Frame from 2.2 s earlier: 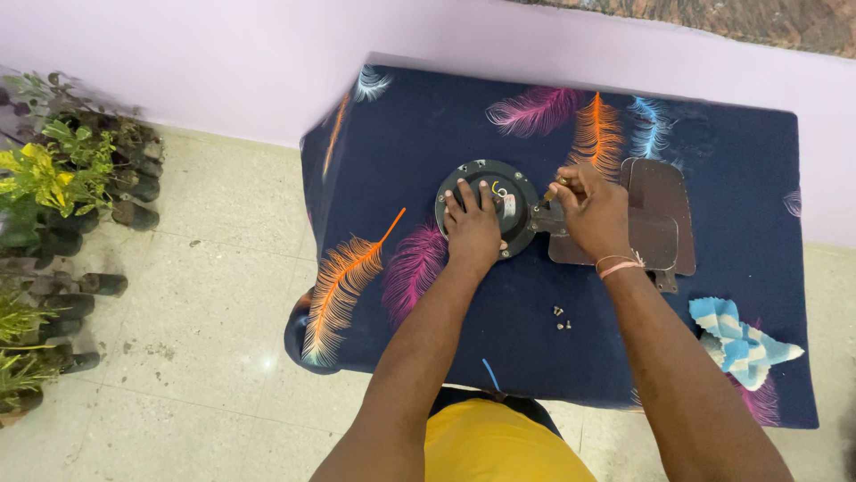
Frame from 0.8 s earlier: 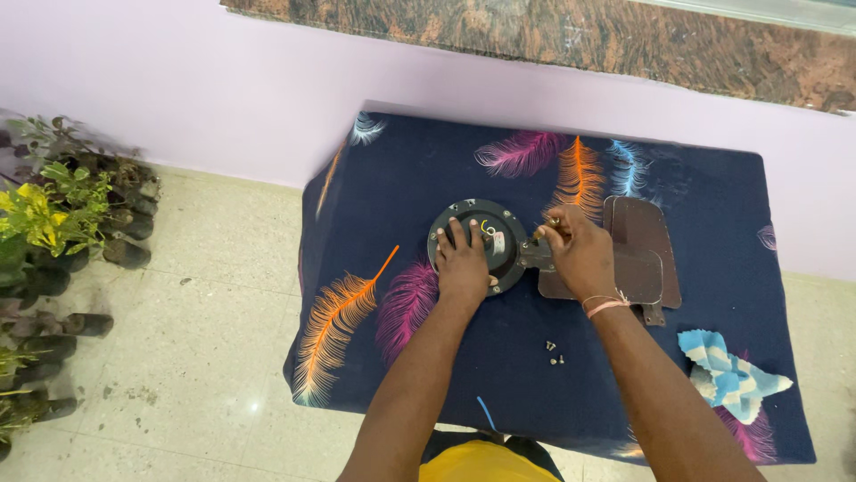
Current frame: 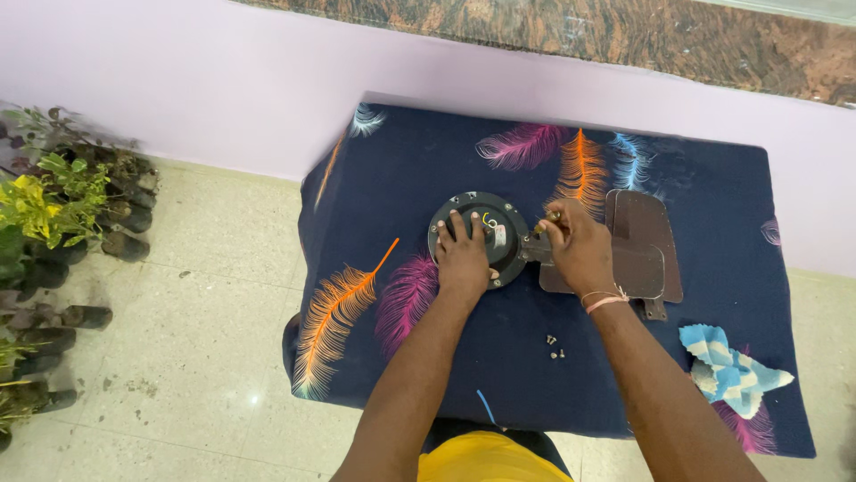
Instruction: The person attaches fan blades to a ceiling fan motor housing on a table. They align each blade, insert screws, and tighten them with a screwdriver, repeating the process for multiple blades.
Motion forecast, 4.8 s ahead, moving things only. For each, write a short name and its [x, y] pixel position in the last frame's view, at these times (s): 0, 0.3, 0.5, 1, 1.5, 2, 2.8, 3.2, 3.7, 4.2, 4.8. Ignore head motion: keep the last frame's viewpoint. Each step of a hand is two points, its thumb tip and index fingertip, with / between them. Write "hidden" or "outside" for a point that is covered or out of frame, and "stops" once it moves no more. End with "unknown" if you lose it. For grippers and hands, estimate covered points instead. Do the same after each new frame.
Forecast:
right hand: [543, 224]/[553, 207] [543, 225]/[551, 211] [543, 223]/[551, 210] [542, 225]/[556, 210] [540, 224]/[548, 208] [536, 223]/[546, 203] [549, 224]/[549, 198] [541, 220]/[545, 197] [539, 221]/[542, 202] [545, 219]/[547, 204] [540, 223]/[562, 222]

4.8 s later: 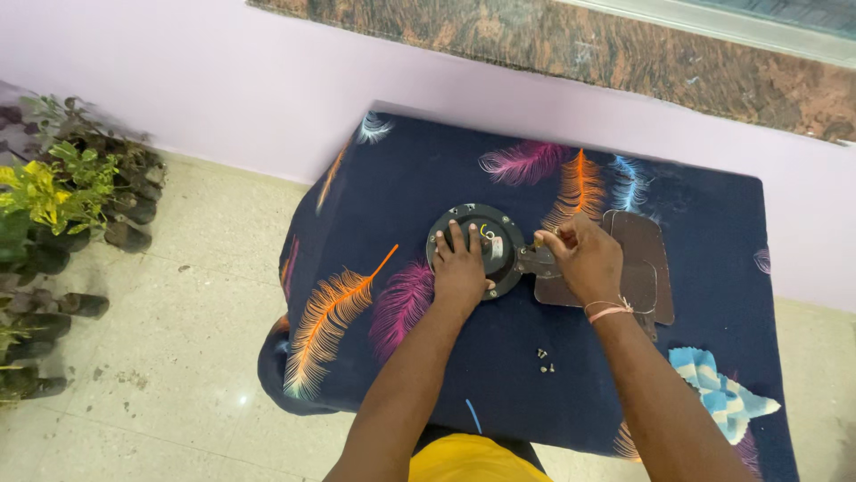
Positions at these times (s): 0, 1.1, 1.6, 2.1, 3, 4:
right hand: [541, 234]/[563, 234] [542, 229]/[552, 222] [540, 231]/[552, 222] [538, 232]/[546, 223] [529, 235]/[537, 226] [544, 233]/[552, 226]

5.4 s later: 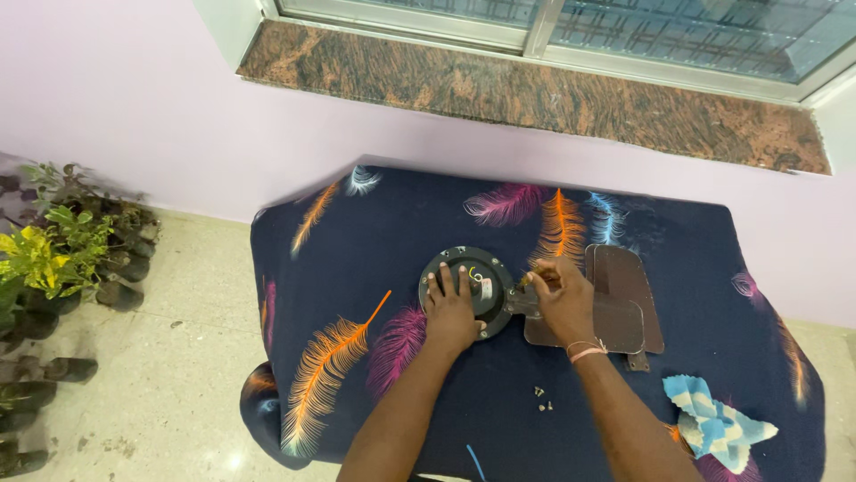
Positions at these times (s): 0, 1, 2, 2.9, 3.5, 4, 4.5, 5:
left hand: [482, 327]/[460, 267] [530, 335]/[513, 332] [525, 327]/[525, 333] [510, 318]/[511, 327] [524, 325]/[503, 329] [522, 325]/[508, 330] stops

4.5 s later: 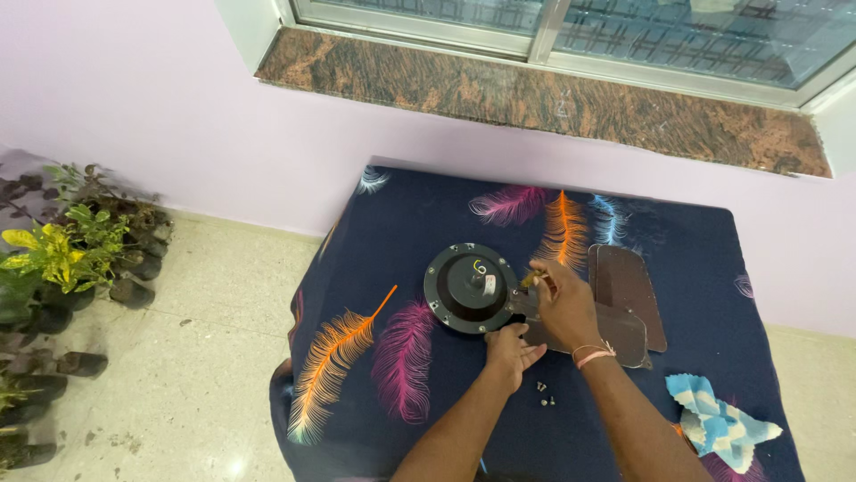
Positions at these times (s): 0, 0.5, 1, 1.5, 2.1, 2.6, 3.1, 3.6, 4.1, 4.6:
right hand: [535, 280]/[534, 262] [537, 276]/[537, 258] [534, 280]/[540, 266] [535, 283]/[544, 271] [529, 287]/[538, 273] [526, 291]/[529, 275] [522, 292]/[532, 275] [535, 279]/[544, 265] stops

